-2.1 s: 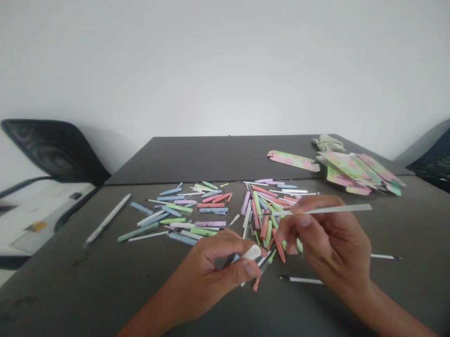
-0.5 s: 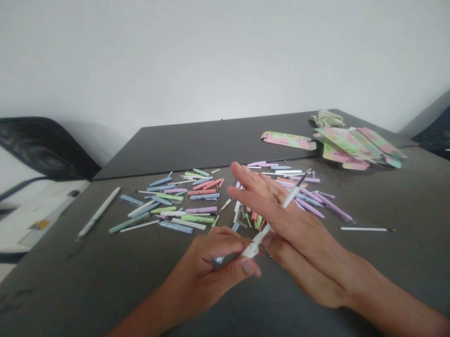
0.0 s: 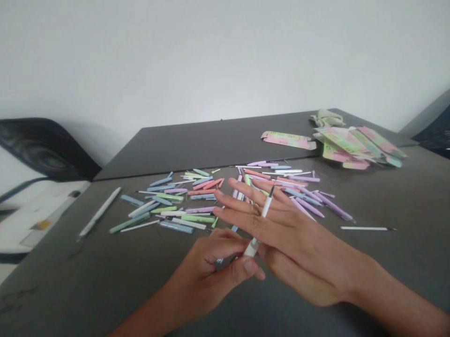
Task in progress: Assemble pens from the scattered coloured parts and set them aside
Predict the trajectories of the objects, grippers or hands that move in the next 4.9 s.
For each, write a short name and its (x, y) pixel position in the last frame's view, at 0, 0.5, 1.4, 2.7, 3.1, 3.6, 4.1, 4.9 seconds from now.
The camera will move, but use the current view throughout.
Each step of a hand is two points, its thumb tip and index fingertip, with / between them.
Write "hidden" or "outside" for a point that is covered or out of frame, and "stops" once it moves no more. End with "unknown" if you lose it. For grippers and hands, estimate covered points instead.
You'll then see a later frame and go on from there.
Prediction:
white pen barrel: (250, 252) (236, 236) (215, 212) (199, 202) (198, 201) (196, 197) stops
white ink refill: (264, 213) (258, 214) (211, 186) (193, 174) (193, 172) (191, 167) (190, 167) (193, 170)
left hand: (258, 261)/(261, 284) (255, 254)/(262, 266) (217, 207)/(230, 216) (202, 195)/(216, 199) (199, 196)/(212, 200) (198, 193)/(212, 194) (196, 191)/(211, 189) (199, 194)/(213, 209)
right hand: (254, 251)/(217, 214) (244, 262)/(207, 228) (281, 195)/(277, 191) (240, 220)/(237, 210) (246, 219)/(243, 215) (239, 205)/(234, 202) (229, 205)/(223, 206) (230, 201)/(228, 205)

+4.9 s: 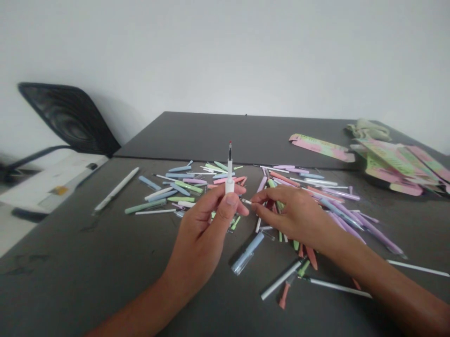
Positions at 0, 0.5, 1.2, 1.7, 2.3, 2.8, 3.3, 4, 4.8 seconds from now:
white pen barrel: (230, 195) (251, 221) (241, 229) (242, 232) (245, 232) (247, 238) (245, 237) (242, 237) (236, 231)
white ink refill: (230, 163) (253, 182) (245, 195) (245, 198) (248, 197) (257, 208) (255, 209) (246, 189) (239, 183)
small white pen plunger: (247, 201) (287, 199) (301, 218) (300, 227) (298, 235) (295, 228) (286, 217) (288, 228) (282, 233)
left hand: (234, 191)/(247, 211) (257, 208)/(273, 210) (249, 218)/(254, 237) (251, 223)/(251, 241) (252, 222)/(253, 241) (258, 233)/(257, 246) (254, 232)/(254, 245) (243, 210)/(260, 222) (234, 204)/(254, 215)
right hand: (257, 204)/(253, 208) (285, 205)/(280, 219) (295, 213)/(290, 230) (294, 221)/(289, 237) (293, 231)/(285, 245) (289, 222)/(283, 243) (284, 222)/(282, 231) (283, 220)/(282, 242) (279, 230)/(276, 246)

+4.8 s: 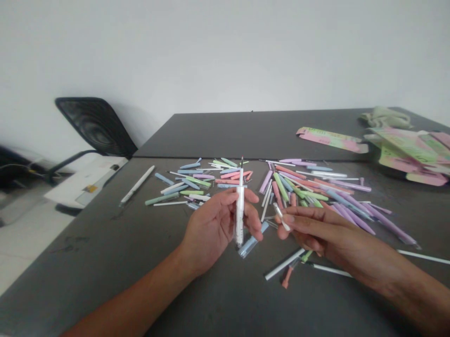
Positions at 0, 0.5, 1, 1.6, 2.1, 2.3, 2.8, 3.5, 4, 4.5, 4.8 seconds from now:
white pen barrel: (240, 215) (196, 184) (178, 174) (176, 173) (180, 174) (182, 175) (195, 182) (201, 186) (244, 225) (257, 239) (258, 240)
white ink refill: (241, 173) (192, 148) (169, 141) (167, 140) (172, 141) (177, 140) (198, 146) (209, 152) (269, 216) (280, 235) (281, 234)
small white pen plunger: (282, 218) (272, 204) (247, 192) (248, 198) hidden hidden hidden hidden (253, 196) stops
small metal spring: hidden hidden hidden hidden hidden hidden hidden hidden (290, 210) (317, 229) (314, 229)
left hand: (238, 192)/(256, 202) (193, 166)/(206, 172) (175, 159)/(182, 163) (174, 157)/(180, 164) (178, 158)/(184, 166) (181, 159)/(187, 167) (199, 165)/(203, 179) (207, 172)/(209, 188) (252, 224)/(251, 242) (262, 240)/(264, 262) (265, 239)/(265, 262)
right hand: (280, 217)/(279, 232) (275, 209)/(275, 214) (251, 191)/(249, 195) (254, 196)/(250, 199) (247, 198)/(243, 201) (246, 202)/(243, 205) (247, 202)/(243, 207) (252, 201)/(248, 203) (296, 216)/(286, 212) (323, 229)/(317, 230) (320, 233)/(319, 229)

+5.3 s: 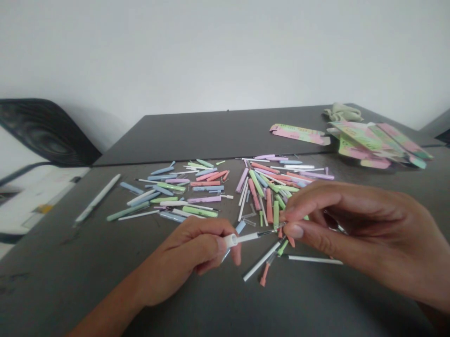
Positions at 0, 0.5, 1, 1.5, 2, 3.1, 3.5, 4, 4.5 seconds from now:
white pen barrel: (226, 242) (226, 242) (228, 241) (228, 246) (235, 244) (220, 221) (222, 221) (224, 226) (224, 226)
white ink refill: (250, 237) (249, 235) (252, 234) (258, 237) (258, 233) (218, 186) (220, 187) (225, 192) (226, 193)
small metal spring: (277, 227) (275, 227) (277, 228) (272, 232) (272, 227) (218, 171) (220, 173) (226, 179) (228, 181)
left hand: (231, 242)/(235, 266) (232, 240)/(236, 265) (234, 235)/(240, 262) (242, 243)/(251, 262) (246, 244)/(252, 266) (223, 211)/(234, 216) (225, 213)/(236, 218) (229, 215)/(243, 230) (230, 215)/(244, 229)
right hand: (283, 230)/(282, 226) (281, 231)/(281, 227) (284, 233)/(279, 225) (280, 234)/(272, 225) (274, 238)/(272, 202) (312, 260)/(305, 260) (291, 251)/(295, 257) (288, 247)/(291, 254) (290, 246)/(293, 254)

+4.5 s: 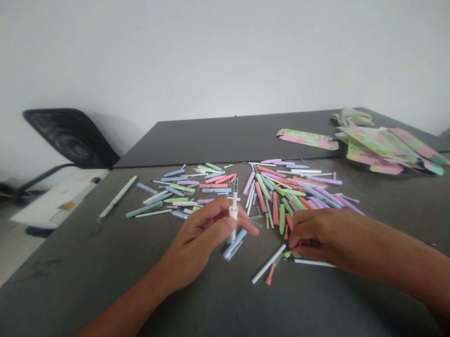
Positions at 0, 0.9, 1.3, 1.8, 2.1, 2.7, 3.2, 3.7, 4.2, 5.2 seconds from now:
white pen barrel: (233, 225) (227, 219) (206, 202) (189, 192) (184, 190) (189, 191) (195, 196) (203, 202) (218, 212) (229, 224)
white ink refill: (235, 195) (226, 185) (201, 165) (184, 155) (180, 152) (186, 155) (194, 159) (204, 166) (220, 179) (235, 192)
small white pen plunger: (238, 199) (238, 199) (238, 199) (238, 199) (235, 197) (237, 200) (254, 207) (262, 205) (267, 206) (250, 215)
small metal spring: (236, 183) (225, 172) (199, 152) (181, 142) (177, 138) (184, 142) (193, 146) (204, 152) (222, 166) (237, 181)
left hand: (239, 214)/(251, 228) (227, 210)/(240, 211) (208, 190)/(217, 192) (193, 177)/(200, 179) (190, 176)/(197, 179) (193, 179)/(200, 181) (200, 183)/(208, 187) (207, 188)/(218, 192) (220, 202)/(233, 207) (236, 211)/(250, 223)
right hand: (296, 249)/(298, 257) (296, 252)/(295, 258) (281, 236)/(269, 224) (243, 208)/(241, 212) (236, 198)/(236, 197) (244, 200)/(245, 201) (254, 216)/(247, 210) (271, 207)/(264, 207) (275, 207)/(264, 205) (255, 222)/(250, 221)

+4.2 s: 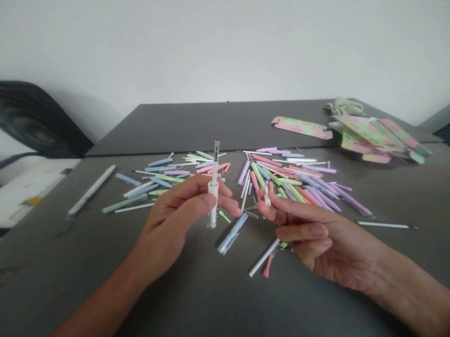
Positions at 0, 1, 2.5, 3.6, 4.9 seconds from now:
white pen barrel: (212, 204) (226, 217) (186, 189) (191, 191) (126, 169)
white ink refill: (215, 166) (232, 181) (174, 149) (178, 153) (109, 123)
small white pen plunger: (267, 196) (247, 206) (222, 201) stops
small metal spring: (217, 150) (235, 168) (170, 133) (174, 138) (100, 103)
left hand: (215, 192)/(231, 198) (234, 203)/(249, 216) (187, 172)/(198, 185) (188, 177)/(203, 184) (125, 153)/(136, 157)
right hand: (278, 197)/(264, 195) (253, 213)/(246, 212) (314, 170)/(311, 171) (332, 195)/(323, 191) (208, 174)/(203, 169)

